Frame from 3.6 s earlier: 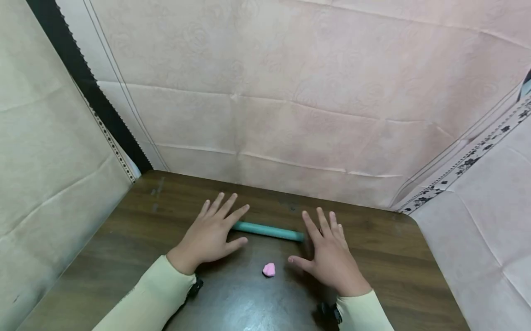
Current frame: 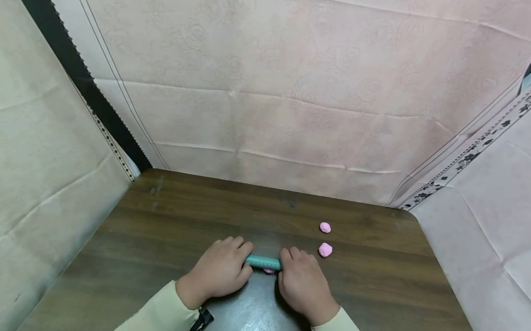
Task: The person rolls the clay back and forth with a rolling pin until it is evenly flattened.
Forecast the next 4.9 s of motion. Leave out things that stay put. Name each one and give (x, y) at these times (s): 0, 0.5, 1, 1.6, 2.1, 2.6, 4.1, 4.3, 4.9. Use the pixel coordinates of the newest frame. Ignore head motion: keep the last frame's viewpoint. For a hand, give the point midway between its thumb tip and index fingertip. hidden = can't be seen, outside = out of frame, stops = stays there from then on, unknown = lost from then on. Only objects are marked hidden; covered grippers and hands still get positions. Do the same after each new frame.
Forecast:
teal rolling pin: (264, 263) (262, 264) (262, 263) (263, 259) (263, 251) (263, 243) (262, 254) (262, 258) (260, 269)
left hand: (247, 258) (253, 258) (255, 249) (257, 236) (256, 223) (259, 207) (256, 226) (256, 232) (256, 251)
right hand: (284, 269) (275, 261) (268, 254) (272, 240) (273, 228) (276, 214) (272, 231) (271, 236) (269, 252)

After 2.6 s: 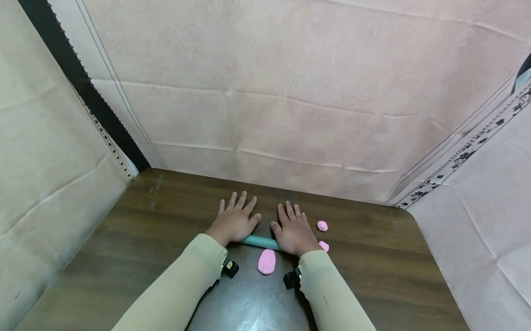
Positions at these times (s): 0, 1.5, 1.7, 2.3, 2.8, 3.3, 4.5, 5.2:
teal rolling pin: (261, 242) (260, 252) (259, 257) (257, 267) (258, 270) (256, 277) (257, 284) (259, 279)
left hand: (256, 206) (254, 225) (254, 231) (253, 250) (253, 258) (251, 270) (252, 284) (255, 269)
right hand: (274, 213) (270, 230) (269, 235) (266, 250) (263, 261) (263, 273) (264, 287) (268, 273)

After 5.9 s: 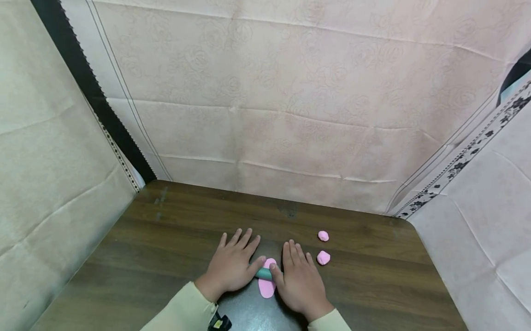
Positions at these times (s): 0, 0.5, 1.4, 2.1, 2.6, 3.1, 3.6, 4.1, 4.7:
teal rolling pin: (263, 273) (265, 262) (266, 256) (265, 262) (264, 271) (263, 282) (262, 280) (263, 272) (265, 260)
left hand: (261, 247) (263, 227) (263, 215) (263, 228) (260, 243) (257, 261) (258, 262) (262, 245) (260, 224)
right hand: (276, 254) (280, 235) (279, 225) (276, 235) (273, 249) (270, 268) (269, 267) (272, 250) (274, 232)

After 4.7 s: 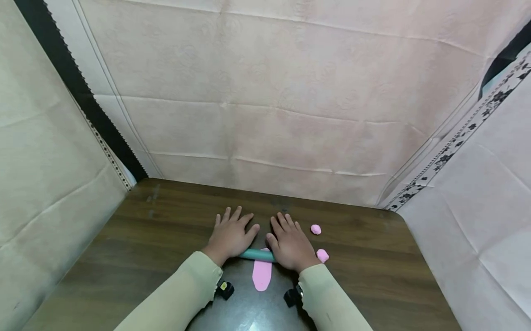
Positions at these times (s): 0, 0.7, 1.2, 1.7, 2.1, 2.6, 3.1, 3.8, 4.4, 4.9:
teal rolling pin: (259, 255) (259, 248) (259, 249) (258, 250) (258, 252) (258, 258) (256, 271) (255, 284) (256, 280) (257, 267)
left hand: (254, 220) (253, 209) (252, 209) (252, 212) (252, 218) (253, 226) (253, 249) (252, 277) (254, 265) (254, 238)

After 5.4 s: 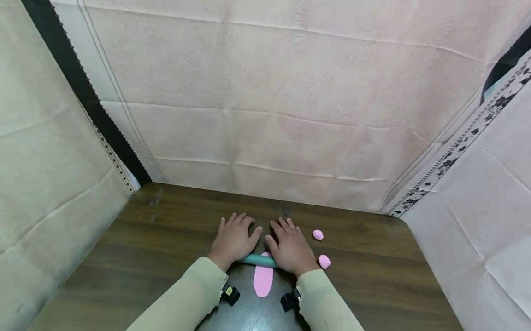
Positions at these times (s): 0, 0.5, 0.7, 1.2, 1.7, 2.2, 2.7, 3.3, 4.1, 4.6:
teal rolling pin: (261, 260) (262, 257) (261, 257) (261, 266) (260, 280) (259, 287) (259, 286) (259, 282) (263, 256) (266, 248)
left hand: (256, 225) (254, 221) (254, 223) (258, 234) (258, 257) (258, 267) (258, 273) (258, 267) (257, 224) (256, 211)
right hand: (267, 229) (269, 225) (268, 226) (264, 237) (259, 257) (257, 269) (256, 276) (257, 270) (271, 224) (275, 212)

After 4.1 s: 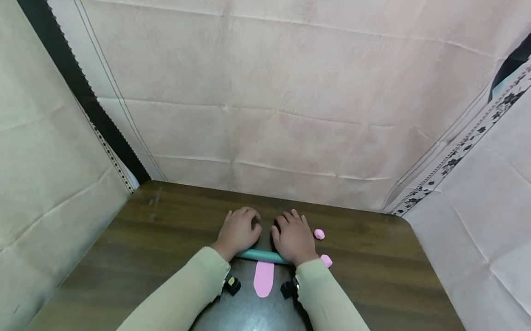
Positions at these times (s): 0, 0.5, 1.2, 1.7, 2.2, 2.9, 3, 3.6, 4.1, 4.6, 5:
teal rolling pin: (263, 256) (266, 247) stops
pink clay piece: (264, 276) (264, 276) (264, 276) (264, 276) (263, 273) (263, 271) (263, 271) (264, 271) (265, 262) (273, 253) (329, 238)
left hand: (258, 223) (256, 210) (259, 232) (248, 241) stops
right hand: (271, 224) (276, 211) (274, 214) (260, 282) (258, 293) (260, 296) (259, 296) (259, 293) (265, 273) (279, 255) (338, 233)

